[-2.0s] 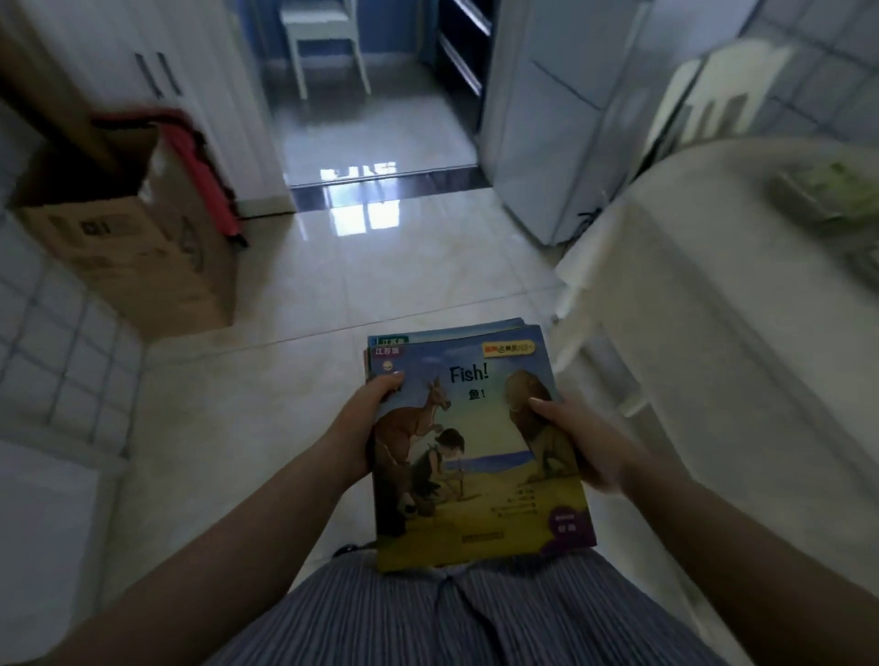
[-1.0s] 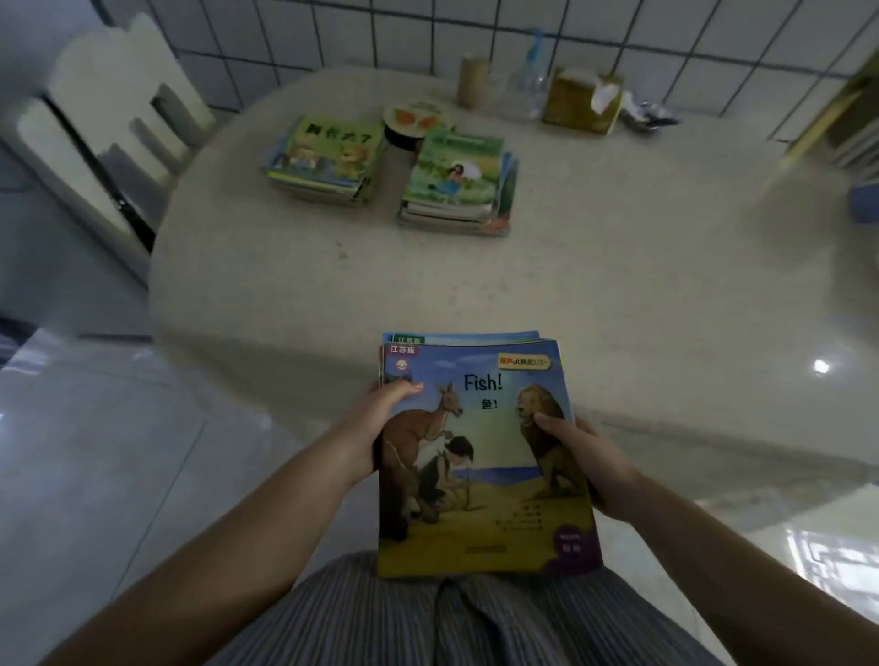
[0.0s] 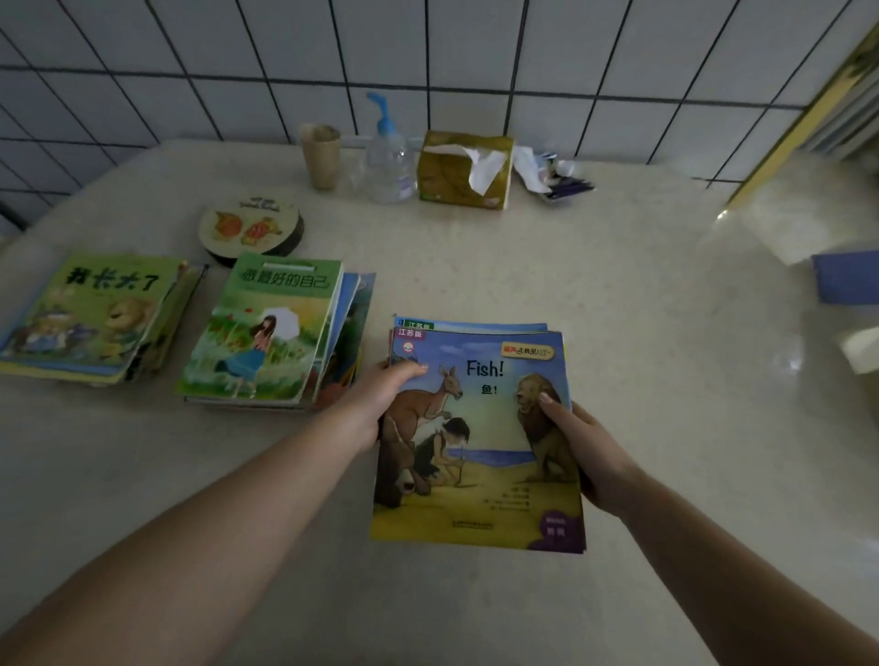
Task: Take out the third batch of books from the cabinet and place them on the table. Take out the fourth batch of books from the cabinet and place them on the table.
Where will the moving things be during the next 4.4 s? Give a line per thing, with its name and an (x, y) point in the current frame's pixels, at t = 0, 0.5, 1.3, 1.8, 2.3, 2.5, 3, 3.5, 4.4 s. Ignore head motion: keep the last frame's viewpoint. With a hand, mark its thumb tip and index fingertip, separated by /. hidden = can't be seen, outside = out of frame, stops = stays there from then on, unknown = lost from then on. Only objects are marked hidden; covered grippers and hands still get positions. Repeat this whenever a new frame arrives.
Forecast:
stack of picture books with blue and yellow "Fish!" cover: (478, 431) (481, 358) (483, 347) (484, 348) (484, 348) (484, 348) hidden hidden hidden
left hand: (426, 367)/(436, 373) (442, 301)/(444, 307) (449, 301)/(442, 308) (399, 349)/(387, 344) (206, 556)/(192, 534) outside unknown
right hand: (538, 396)/(524, 395) (534, 326)/(523, 336) (536, 301)/(542, 326) (482, 341)/(496, 314) (272, 524)/(286, 475) outside/(132, 635) unknown

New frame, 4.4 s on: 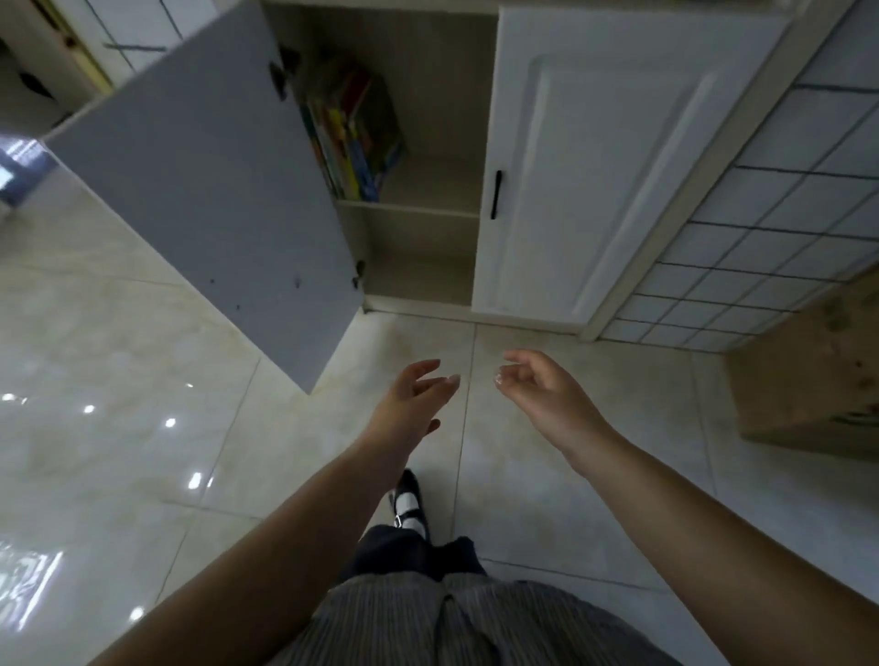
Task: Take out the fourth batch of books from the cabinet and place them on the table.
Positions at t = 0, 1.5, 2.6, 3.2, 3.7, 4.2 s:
stack of books with farm scene cover: (368, 135) (340, 40) (355, 63) (358, 76) (367, 35) (311, 62)
left hand: (457, 373)/(444, 358) (362, 118)/(339, 104) (373, 129)/(348, 121) (371, 123)/(355, 127) (364, 108)/(363, 108) (304, 110)/(323, 126)
right hand: (492, 372)/(497, 350) (369, 123)/(366, 120) (377, 129)/(372, 128) (375, 123)/(368, 115) (416, 99)/(441, 88) (391, 118)/(389, 132)

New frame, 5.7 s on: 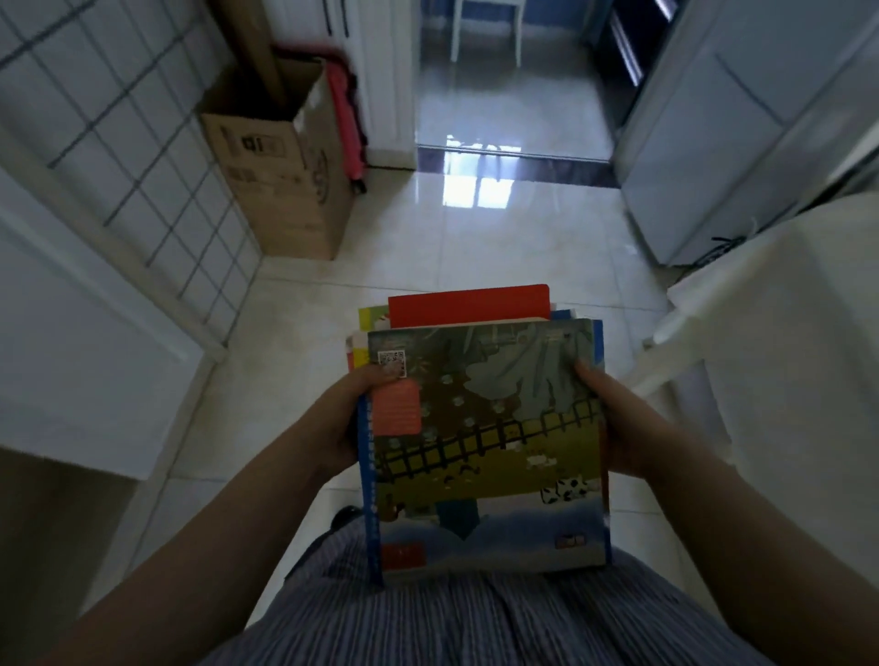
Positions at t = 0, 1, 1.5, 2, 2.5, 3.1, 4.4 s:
stack of books with farm scene cover: (483, 442) (812, 348) outside outside outside outside outside
left hand: (404, 380)/(414, 373) (791, 275)/(787, 290) outside outside outside outside (869, 212)/(842, 215)
right hand: (567, 371)/(520, 383) outside/(859, 358) outside outside outside outside outside

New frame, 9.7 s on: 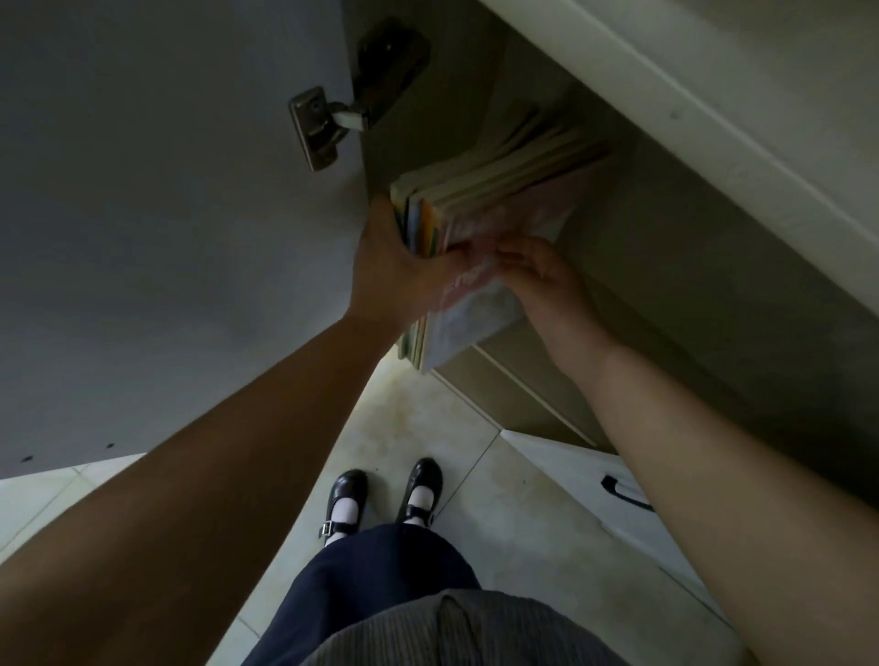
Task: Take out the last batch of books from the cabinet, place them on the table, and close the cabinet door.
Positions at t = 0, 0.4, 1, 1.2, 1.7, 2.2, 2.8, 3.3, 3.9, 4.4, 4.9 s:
stack of textbooks with red and white English cover: (481, 247) (466, 314) (366, 523) outside outside outside hidden hidden hidden hidden hidden
left hand: (480, 244)/(422, 204) (448, 275)/(417, 225) unknown
right hand: (495, 267)/(491, 244) (505, 310)/(529, 283) outside/(481, 484) outside/(485, 618) outside unknown

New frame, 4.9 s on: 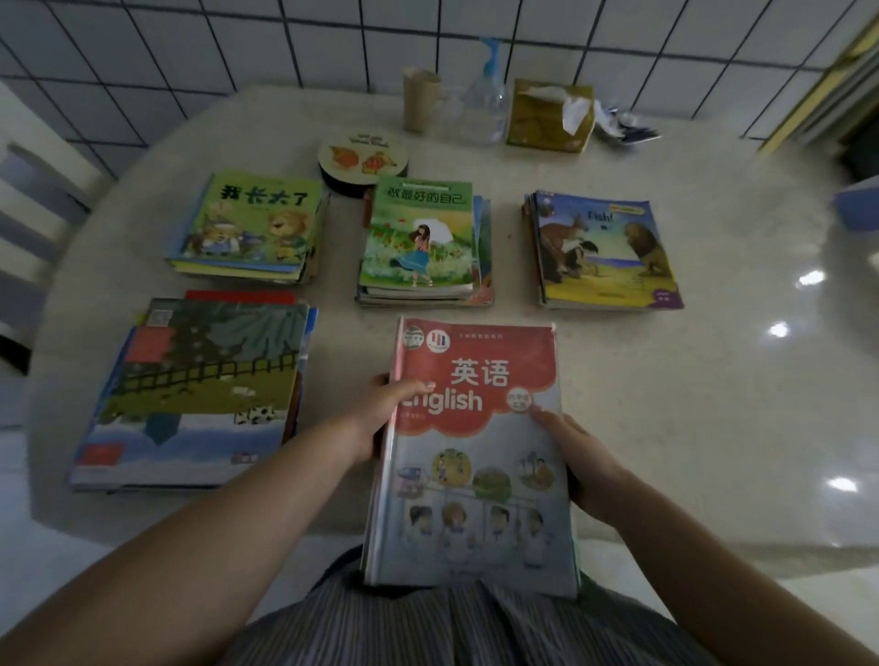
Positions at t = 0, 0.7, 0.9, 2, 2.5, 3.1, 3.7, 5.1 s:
stack of textbooks with red and white English cover: (474, 450) (443, 413) (443, 415) (438, 418) (438, 418) (438, 418) hidden hidden
left hand: (436, 388)/(438, 384) (410, 354)/(406, 356) (409, 355)/(401, 353) (397, 389)/(356, 369) outside/(448, 660) outside unknown
right hand: (528, 404)/(506, 411) (482, 365)/(471, 375) (490, 371)/(488, 397) (537, 381)/(534, 352) (587, 522)/(554, 490) outside unknown

